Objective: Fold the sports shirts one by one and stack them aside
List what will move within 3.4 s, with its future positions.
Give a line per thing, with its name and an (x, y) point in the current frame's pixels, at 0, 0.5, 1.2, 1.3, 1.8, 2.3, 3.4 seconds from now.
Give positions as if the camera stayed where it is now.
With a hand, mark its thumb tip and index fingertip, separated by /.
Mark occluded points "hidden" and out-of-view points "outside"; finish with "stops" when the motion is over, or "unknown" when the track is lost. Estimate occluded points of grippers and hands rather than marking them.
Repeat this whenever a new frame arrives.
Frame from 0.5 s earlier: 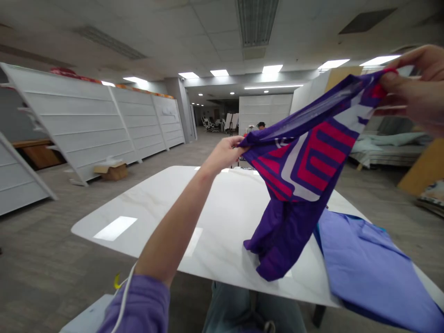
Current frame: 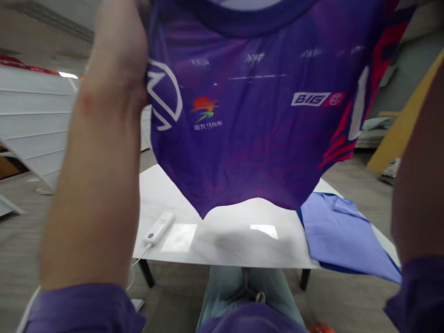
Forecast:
purple shirt with pink striped sleeve: (254, 173) (239, 190) (234, 195) (234, 196) (239, 206) stops
lavender Li-Ning shirt: (340, 236) (340, 236) (340, 236) (340, 236) (340, 236) (335, 233) (349, 208)

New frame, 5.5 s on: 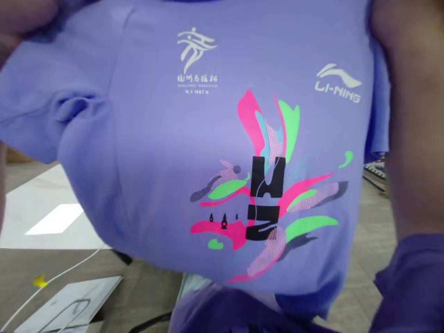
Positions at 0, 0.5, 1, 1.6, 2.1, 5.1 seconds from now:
lavender Li-Ning shirt: hidden (259, 234) (251, 245) (367, 319) stops
blue shirt with white PEAK logo: (407, 259) (407, 259) (407, 259) (407, 259) (407, 259) (251, 253)

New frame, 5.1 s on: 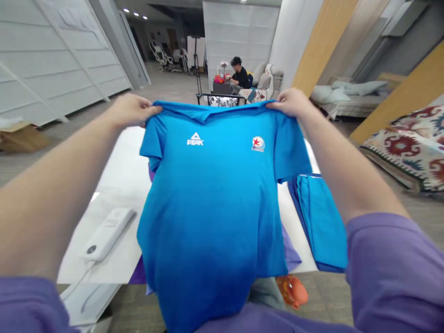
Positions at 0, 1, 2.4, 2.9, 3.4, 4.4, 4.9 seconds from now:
blue shirt with white PEAK logo: (215, 203) (177, 200) stops
blue shirt with white PEAK logo: (325, 222) (340, 226) (256, 213) (215, 206) (212, 227) (207, 205) (207, 205)
turquoise shirt with green PEAK logo: hidden hidden (344, 215) (344, 215) (344, 215) outside hidden
left hand: (159, 108)/(152, 118) (317, 182)/(312, 178) unknown

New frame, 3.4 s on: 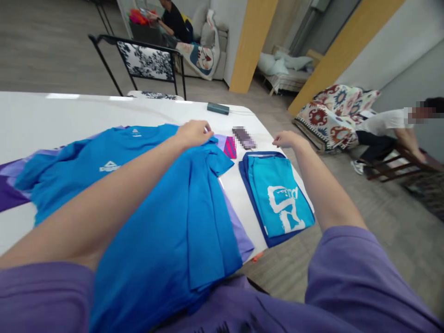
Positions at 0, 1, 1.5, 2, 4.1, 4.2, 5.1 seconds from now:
blue shirt with white PEAK logo: (163, 231) (154, 205) stops
turquoise shirt with green PEAK logo: (279, 194) hidden hidden (101, 255) outside stops
royal blue polo shirt: (253, 199) (253, 199) (253, 199) (253, 199) hidden hidden (152, 230)
right hand: (272, 144)/(274, 145) outside unknown

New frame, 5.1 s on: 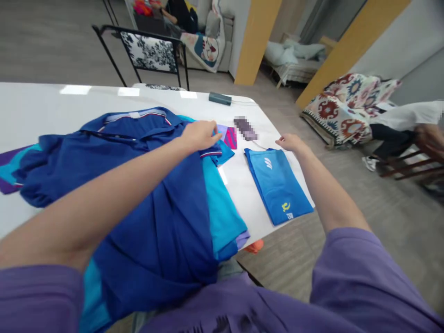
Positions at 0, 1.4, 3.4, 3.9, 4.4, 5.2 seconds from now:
royal blue polo shirt: (146, 213) (181, 276) stops
blue Yantai Marathon shirt: (277, 183) (307, 155) hidden hidden (138, 196) (138, 196)
navy shirt with gray shoulders: hidden (277, 183) (277, 183) (277, 183) (275, 183) (279, 157)
left hand: (220, 138)/(213, 135) outside unknown
right hand: (276, 143)/(278, 144) (313, 132)/(292, 127) unknown

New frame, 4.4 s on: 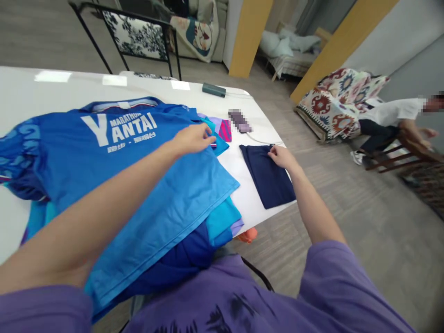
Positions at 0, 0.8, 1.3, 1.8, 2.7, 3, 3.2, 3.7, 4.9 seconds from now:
purple shirt with pink striped sleeve: (225, 130) (225, 130) (225, 130) (225, 130) (192, 125) (164, 113) (154, 106) (142, 100) (40, 111)
lavender Li-Ning shirt: (237, 227) (237, 227) (237, 227) (229, 224) (214, 219) (174, 202) (157, 193) (153, 190) outside
blue shirt with white PEAK logo: hidden hidden hidden hidden hidden (168, 225) (161, 219) (149, 213) hidden
turquoise shirt with green PEAK logo: (222, 217) (222, 217) (222, 217) (222, 217) (196, 208) (154, 189) (136, 182) (131, 182) outside
royal blue polo shirt: (177, 264) (177, 264) (177, 264) (167, 267) (147, 275) (86, 262) (69, 250) (60, 253) outside
blue Yantai Marathon shirt: (132, 185) (132, 185) (132, 185) (143, 174) (160, 156) (128, 133) (121, 127) (113, 123) outside
navy shirt with gray shoulders: (269, 176) (275, 150) hidden (189, 151) (132, 187) (95, 173) (76, 159) (50, 154) outside
left hand: (215, 141)/(211, 137) (277, 113)/(269, 116) unknown
right hand: (269, 156)/(271, 158) (311, 125)/(313, 127) unknown

